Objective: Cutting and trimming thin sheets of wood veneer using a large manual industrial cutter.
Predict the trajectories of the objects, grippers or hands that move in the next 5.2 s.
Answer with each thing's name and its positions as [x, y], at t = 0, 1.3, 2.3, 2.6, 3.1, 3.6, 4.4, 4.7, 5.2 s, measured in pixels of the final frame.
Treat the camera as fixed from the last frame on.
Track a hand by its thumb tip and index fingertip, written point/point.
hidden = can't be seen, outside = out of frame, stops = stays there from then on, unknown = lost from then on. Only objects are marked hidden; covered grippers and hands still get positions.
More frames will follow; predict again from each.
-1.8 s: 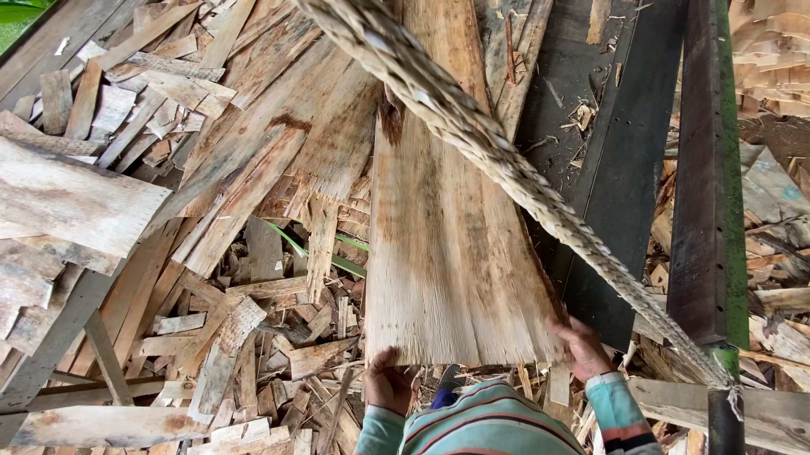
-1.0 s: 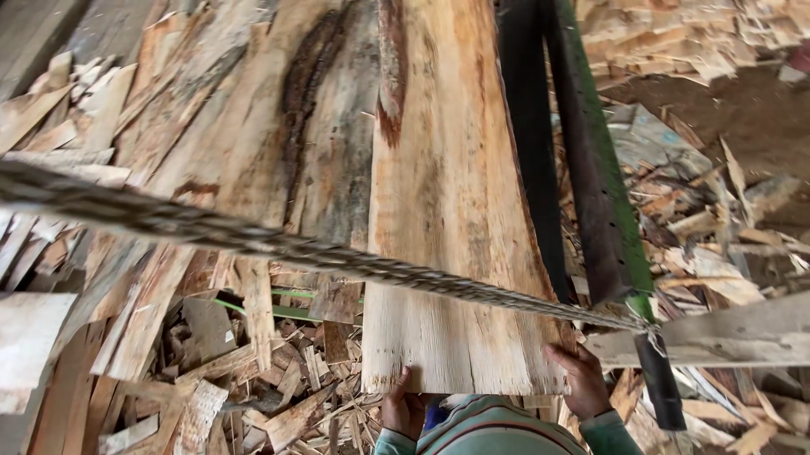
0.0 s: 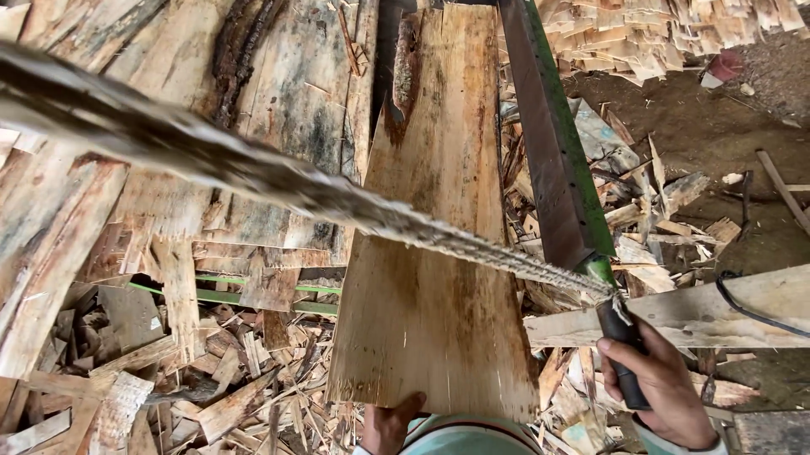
wide veneer sheet with bark patch: [440, 202] [442, 163] [443, 152] [435, 158] [448, 148] [450, 146] [430, 168] [425, 169] [457, 170]
green cutter blade lever with black handle: [557, 145] [541, 159] [531, 165] [515, 173] [557, 163] [565, 161] [537, 164] stops
left hand: [420, 398]/[409, 378] [436, 315]/[441, 313] [430, 274]/[428, 266] [437, 281]/[437, 275] [442, 287]/[443, 275] [424, 281]/[430, 282] [309, 333]/[310, 333] [352, 322]/[353, 303] [433, 333]/[437, 329]
right hand: [605, 343]/[602, 330] [576, 340]/[591, 313] [563, 356]/[569, 323] [530, 357]/[543, 342] [561, 347]/[575, 343] [558, 342]/[559, 341] [463, 320]/[483, 299] [457, 313]/[474, 291] [422, 334]/[438, 292]

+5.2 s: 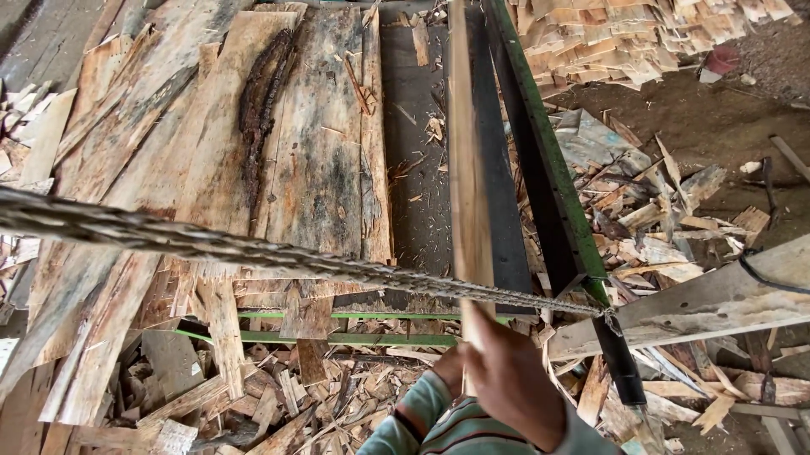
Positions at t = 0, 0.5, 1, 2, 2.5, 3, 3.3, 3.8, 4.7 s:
wide veneer sheet with bark patch: [471, 183] [430, 201] [430, 193] [443, 208] [457, 198] [470, 191] [466, 162] [459, 151] [454, 166]
green cutter blade lever with black handle: [547, 164] [547, 164] [547, 164] [547, 164] [547, 164] [570, 172] [567, 162] [548, 160] [535, 157]
left hand: [468, 342]/[471, 338] [414, 324]/[441, 320] [366, 334]/[380, 329] [385, 349]/[384, 333] [426, 348]/[418, 335] [434, 337]/[431, 321] [431, 293]/[421, 281] [433, 243]/[424, 231] [432, 266]/[425, 256]
right hand: [461, 338]/[471, 298] [459, 395]/[448, 365] [510, 369]/[516, 348] [513, 348]/[512, 344] [613, 330]/[583, 323] [603, 339]/[601, 325] [602, 336]/[604, 323] [583, 341]/[599, 312] [582, 331]/[598, 302]

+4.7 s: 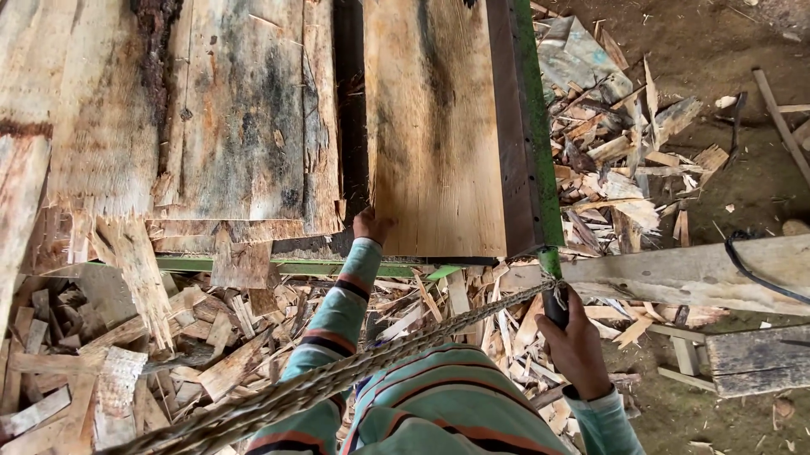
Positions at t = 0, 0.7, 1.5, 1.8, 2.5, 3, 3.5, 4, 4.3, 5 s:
wide veneer sheet with bark patch: [430, 101] [433, 98] [435, 98] [428, 100] [435, 93] [432, 105] [403, 106] [319, 141] [243, 175] [180, 237]
green cutter blade lever with black handle: [523, 126] [527, 135] [549, 146] [505, 145] [525, 142] [527, 155] [544, 136] [501, 132] stops
left hand: [395, 218]/[388, 205] [393, 210]/[385, 200] [394, 211]/[375, 199] [395, 215]/[384, 211] [394, 207]/[390, 197] [380, 193]/[379, 194] [345, 253]/[346, 247] [237, 265]/[239, 257] [178, 253]/[180, 244] [145, 248]/[146, 237]
right hand: [539, 318]/[561, 288] [536, 322]/[555, 296] [570, 341]/[584, 311] [496, 328]/[510, 312] [528, 323]/[548, 312] [515, 334]/[531, 318] [549, 332]/[565, 342] [382, 263]/[404, 224] [333, 209]/[306, 185] [281, 221]/[307, 173]

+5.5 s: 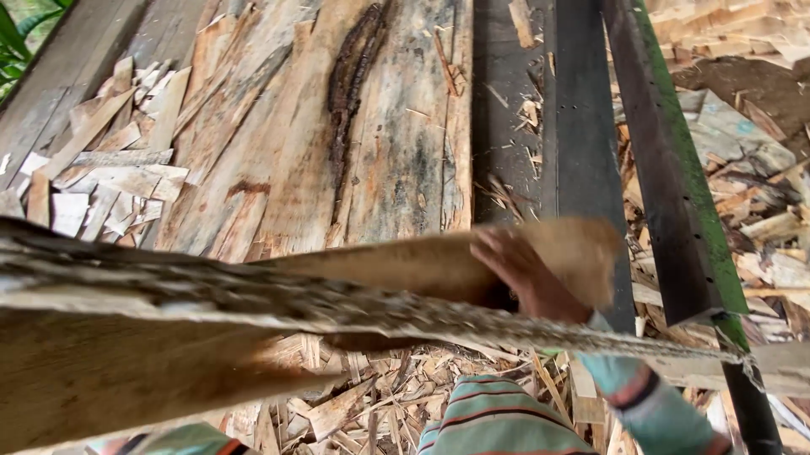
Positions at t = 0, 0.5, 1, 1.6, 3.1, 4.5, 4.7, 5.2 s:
wide veneer sheet with bark patch: [278, 322] [272, 177] [299, 143] [357, 217] [543, 218] [558, 216] [562, 208] [556, 181]
green cutter blade lever with black handle: [671, 177] [671, 177] [671, 177] [671, 177] [671, 177] [667, 187] [688, 190] [685, 188]
left hand: [303, 279]/[301, 271] [294, 184]/[292, 180] [366, 193]/[358, 191] [344, 224]/[336, 222] [479, 318]/[481, 319] [499, 314]/[506, 294] [524, 300]/[518, 290] [528, 258]/[525, 256]
right hand: [482, 313]/[476, 245] [527, 240]/[566, 191] [520, 272]/[542, 246] [588, 300]/[602, 286] [649, 373]/[655, 369] [692, 388]/[705, 361] [739, 386]/[751, 372] [729, 391]/[746, 382]

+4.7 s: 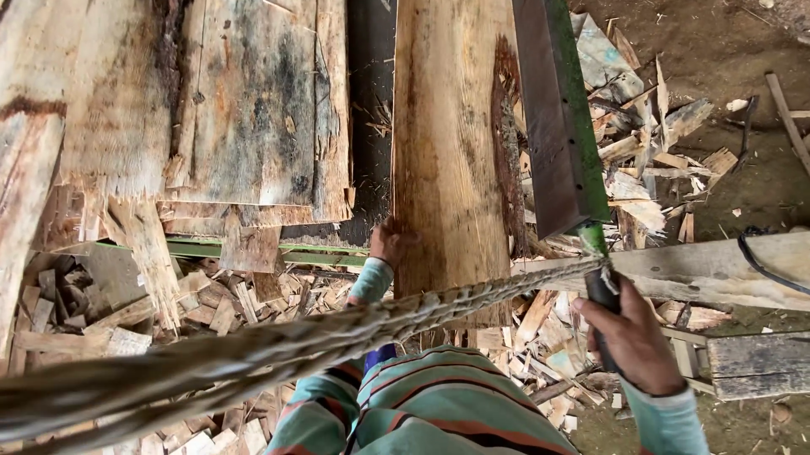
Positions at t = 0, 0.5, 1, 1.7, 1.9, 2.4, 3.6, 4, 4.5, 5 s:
wide veneer sheet with bark patch: [453, 139] [448, 110] [446, 116] [453, 93] [448, 106] [434, 95] [448, 127] [424, 148] [263, 147] outside
green cutter blade lever with black handle: [559, 120] [556, 118] [525, 131] [559, 121] [588, 115] [561, 115] outside stops
left hand: [414, 236]/[410, 225] [421, 192]/[418, 191] [423, 195]/[418, 183] [431, 156]/[424, 143] [428, 162]/[422, 148] [396, 186]/[399, 183] [377, 242]/[395, 221] [381, 279]/[385, 253] [285, 326]/[277, 310] outside
right hand: [578, 303]/[590, 289] [571, 307]/[585, 298] [518, 314]/[526, 304] [553, 301]/[567, 291] [592, 293]/[605, 282] [543, 302]/[553, 309] [471, 333]/[495, 311] [452, 338]/[452, 316] [408, 297]/[399, 281] [36, 311]/[15, 257]

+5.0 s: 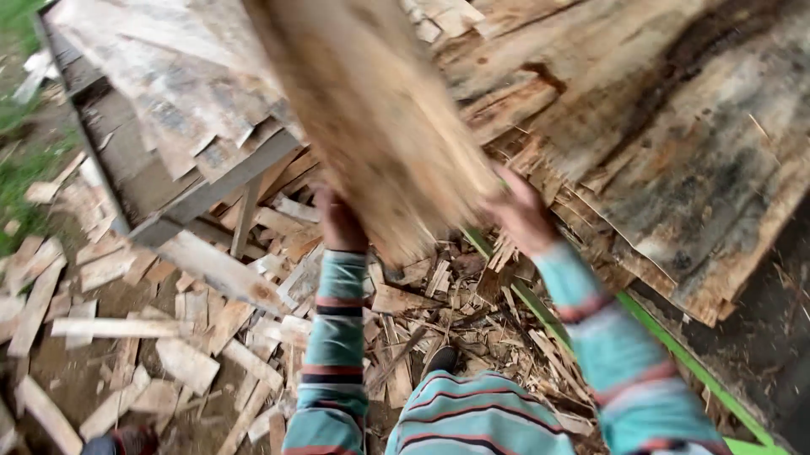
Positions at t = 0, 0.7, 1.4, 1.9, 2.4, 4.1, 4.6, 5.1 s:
wide veneer sheet with bark patch: [367, 107] [301, 79] [301, 79] [301, 79] [301, 79] [301, 79] hidden hidden
narrow veneer sheet with dark bark edge: [620, 82] [620, 82] [683, 64] [705, 62] outside hidden outside outside
left hand: [342, 196]/[356, 202] [537, 370]/[540, 361] [546, 165]/[529, 141] [551, 152]/[548, 148] [622, 267]/[616, 274] [576, 243]/[586, 210] [562, 236]/[576, 197] [600, 296]/[596, 293]
right hand: [490, 215]/[503, 174] [525, 435]/[526, 425] unknown

